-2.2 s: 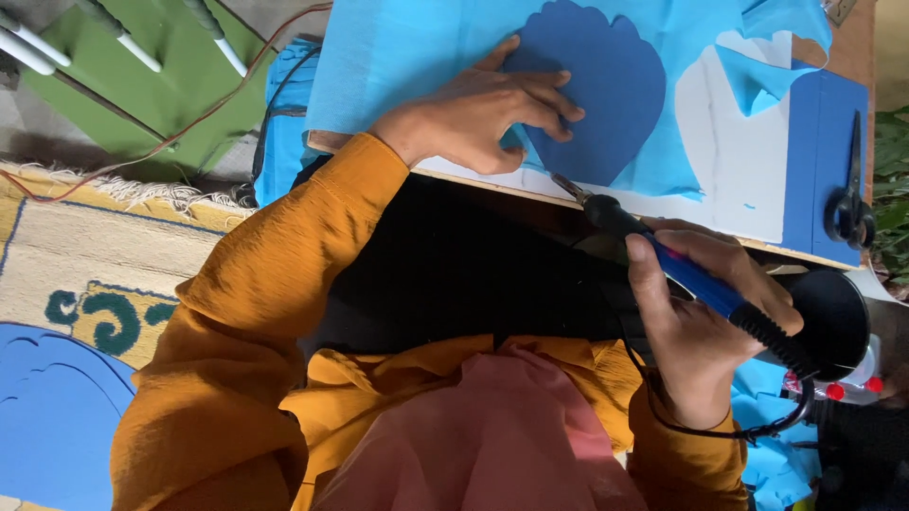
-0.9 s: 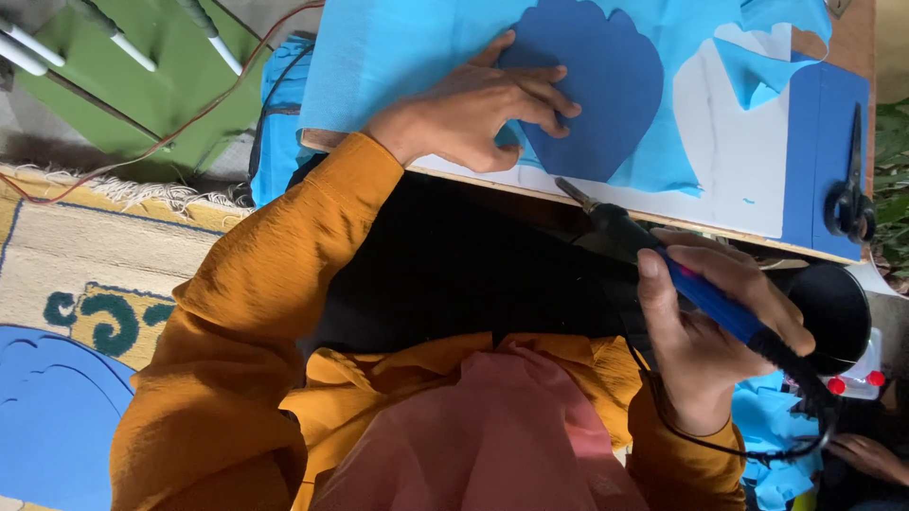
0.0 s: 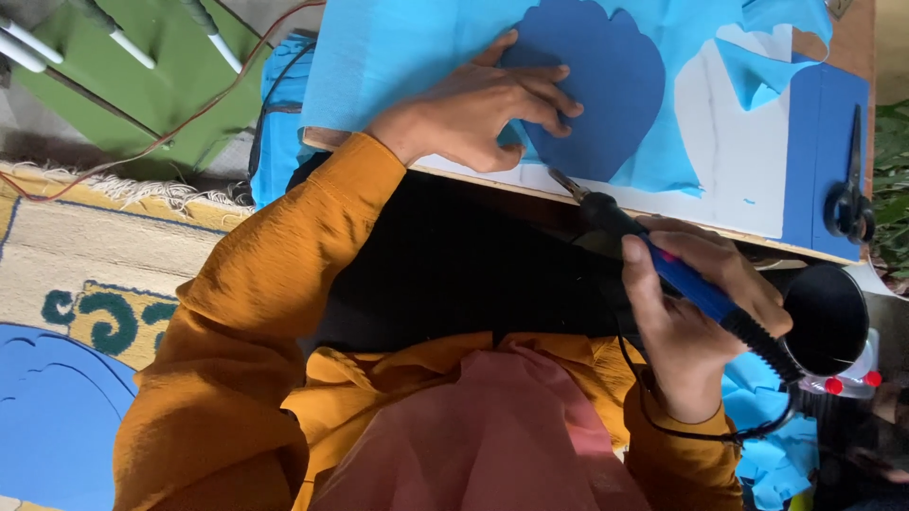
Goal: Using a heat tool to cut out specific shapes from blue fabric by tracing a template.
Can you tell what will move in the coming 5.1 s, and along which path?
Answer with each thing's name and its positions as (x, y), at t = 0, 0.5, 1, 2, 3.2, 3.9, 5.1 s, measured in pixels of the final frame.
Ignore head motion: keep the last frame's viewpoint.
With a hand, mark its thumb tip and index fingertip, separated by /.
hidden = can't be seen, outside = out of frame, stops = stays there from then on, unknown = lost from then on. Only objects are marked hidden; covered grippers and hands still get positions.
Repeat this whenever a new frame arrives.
blue soldering iron: (670, 267) (774, 143) (853, 48) (835, 34) stops
dark blue petal template: (584, 87) (584, 87) (584, 87) (584, 87) (584, 87) (577, 74) (612, 115)
large light blue fabric sheet: (415, 54) (415, 54) (415, 54) (415, 54) outside outside outside
left hand: (502, 141)/(550, 137) (514, 140)/(562, 140) (523, 148)/(574, 140) (580, 118)/(582, 117) (608, 125)/(626, 95) (605, 107)/(625, 75) (558, 165)/(543, 201)
right hand: (625, 237)/(664, 242) outside (908, 28)/(907, 24) (649, 202)/(672, 159) (696, 5)/(690, 8) (676, 14)/outside (754, 133)/(783, 164)

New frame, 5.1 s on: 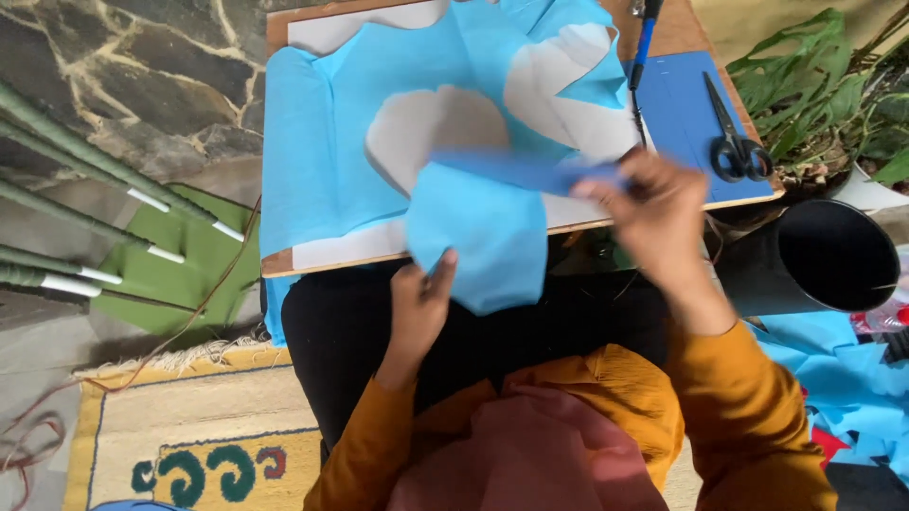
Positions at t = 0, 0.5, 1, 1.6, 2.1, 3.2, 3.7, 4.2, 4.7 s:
dark blue petal template: (523, 172) (458, 85) (431, 167) (431, 167) (431, 167) (431, 167) (431, 167) (514, 198) (738, 102)
large light blue fabric sheet: (355, 114) (355, 114) (355, 114) (355, 114) (355, 114) (355, 114) (355, 114) (369, 164) (379, 163)
light blue fabric petal: (477, 238) (506, 297) (531, 348) (839, 493) outside outside outside hidden hidden
right hand: (567, 183)/(604, 195) (593, 160)/(586, 155) (707, 401)/(637, 387) outside outside outside (622, 349)/(646, 322) (532, 265)/(524, 230) (734, 207)/(738, 227)

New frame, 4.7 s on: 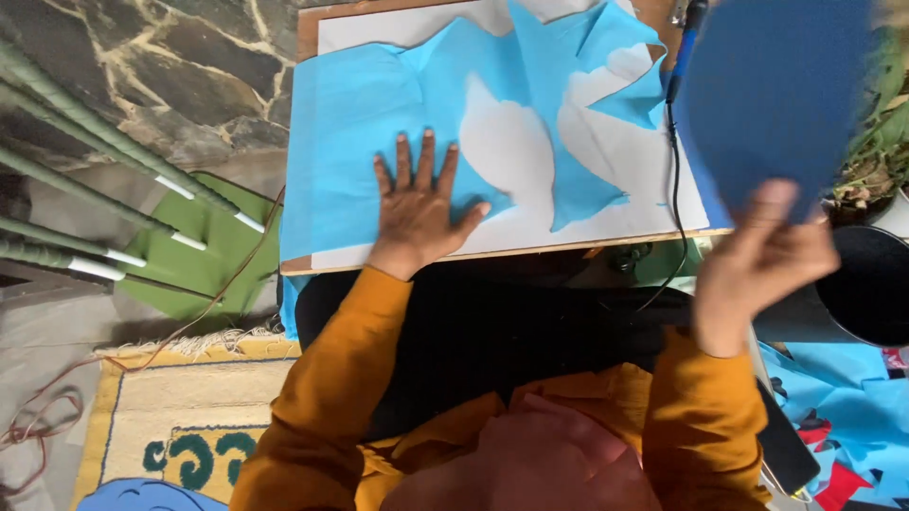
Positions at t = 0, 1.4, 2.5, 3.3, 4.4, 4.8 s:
dark blue petal template: (774, 92) (479, 188) stops
black scissors: hidden (794, 141) (567, 188) (476, 114) (450, 73) (439, 52)
large light blue fabric sheet: (384, 142) (381, 117) (403, 116) (411, 116) (411, 123) (407, 130)
left hand: (485, 206)/(449, 148) (438, 43)/(423, 30) (415, 6)/outside outside outside outside
right hand: (765, 194)/(768, 218) (840, 157)/(836, 128) (556, 163)/(547, 176) (448, 120)/(467, 140) (439, 70)/(450, 92) (436, 48)/(446, 74)

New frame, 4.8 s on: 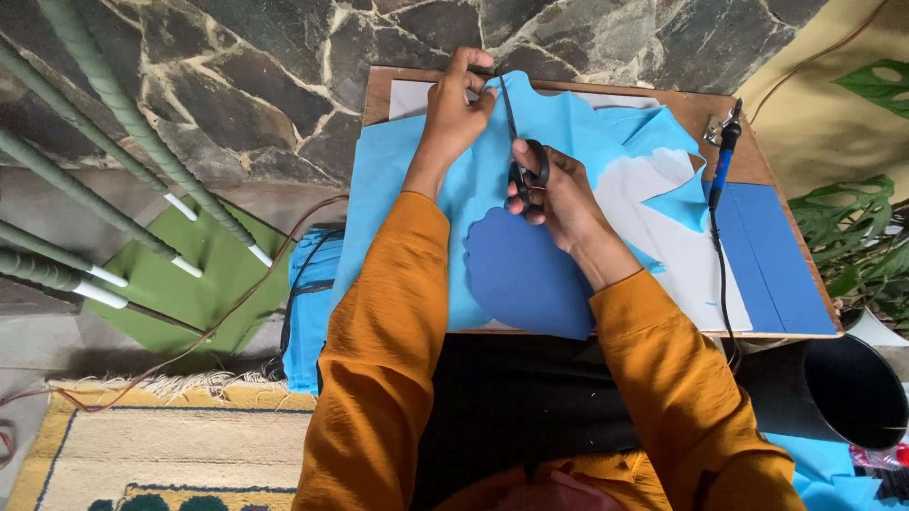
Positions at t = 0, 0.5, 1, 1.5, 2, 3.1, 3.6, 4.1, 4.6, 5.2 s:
dark blue petal template: (525, 271) (525, 271) (525, 271) (525, 271) (525, 271) (525, 271) (525, 271) (525, 271) (553, 299) hidden
black scissors: (518, 148) (522, 145) (520, 145) (777, 208) (768, 257) stops
large light blue fabric sheet: (449, 202) (441, 209) (439, 210) (435, 210) (437, 207) (415, 231) (382, 225) (439, 211) (439, 228) (474, 204)
ragged light blue fabric scrap: hidden hidden (607, 149) (607, 149) (607, 149) hidden outside outside stops
left hand: (488, 96)/(488, 62) (495, 107)/(486, 58) (489, 118)/(475, 56) (467, 122)/(470, 79) (468, 128)/(474, 93) (441, 159)/(444, 145) (424, 180)/(423, 178) (485, 144)/(485, 125) (469, 260)/(487, 235) (556, 268)/(561, 209)
right hand: (520, 145)/(517, 166) (523, 137)/(520, 158) (521, 148)/(526, 168) (744, 204)/(783, 204) (635, 221)/(639, 222) unknown

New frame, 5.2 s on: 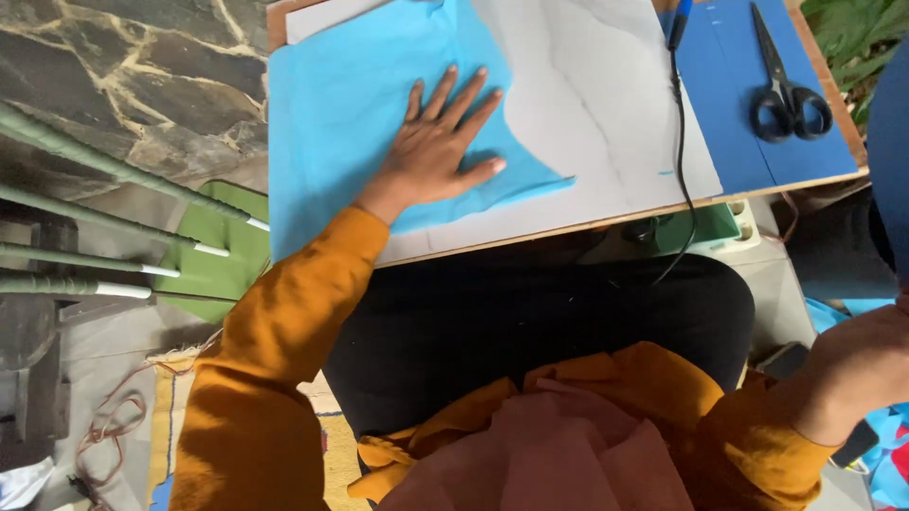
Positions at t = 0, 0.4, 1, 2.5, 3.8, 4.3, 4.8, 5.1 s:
dark blue petal template: hidden hidden outside (539, 82) (494, 117) (485, 122) stops
left hand: (499, 165)/(495, 94) (570, 150)/(561, 76) (574, 162)/(550, 110) (443, 199)/(472, 170) (459, 167)/(457, 122) (455, 162)/(446, 118) stops

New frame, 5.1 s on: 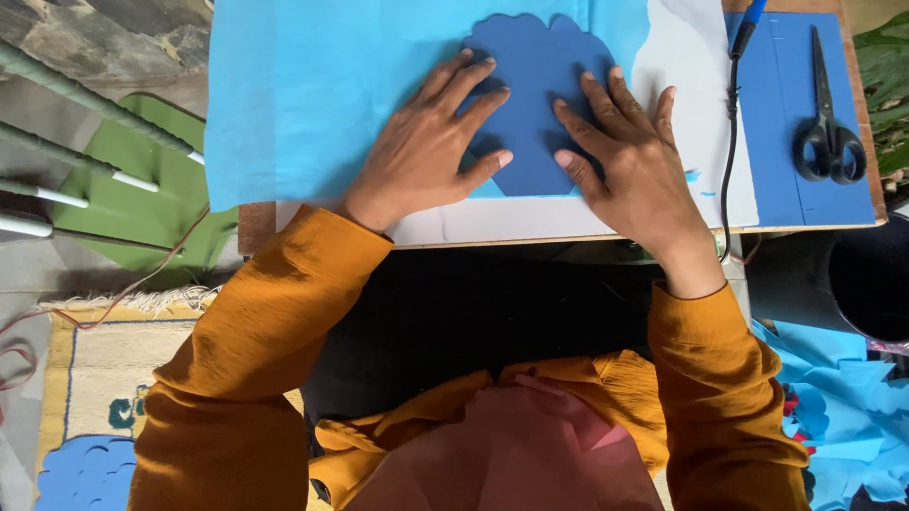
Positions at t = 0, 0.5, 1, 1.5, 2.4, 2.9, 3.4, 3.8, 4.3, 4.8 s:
blue soldering iron: (754, 10) (754, 10) (754, 10) (754, 10) (754, 10) outside outside (793, 161) (737, 123) (731, 134)
left hand: (504, 149)/(498, 90) (506, 150)/(499, 94) (506, 153)/(520, 103) (528, 134)/(546, 97) (556, 151)/(576, 100) (553, 154)/(570, 101) (553, 153)/(571, 103) (556, 165)/(575, 104) stops
right hand: (554, 156)/(557, 109) (554, 160)/(559, 112) (556, 162)/(558, 113) (551, 166)/(556, 118) outside outside outside (741, 143)/(774, 121) (688, 106)/(722, 91) (681, 113)/(717, 101)

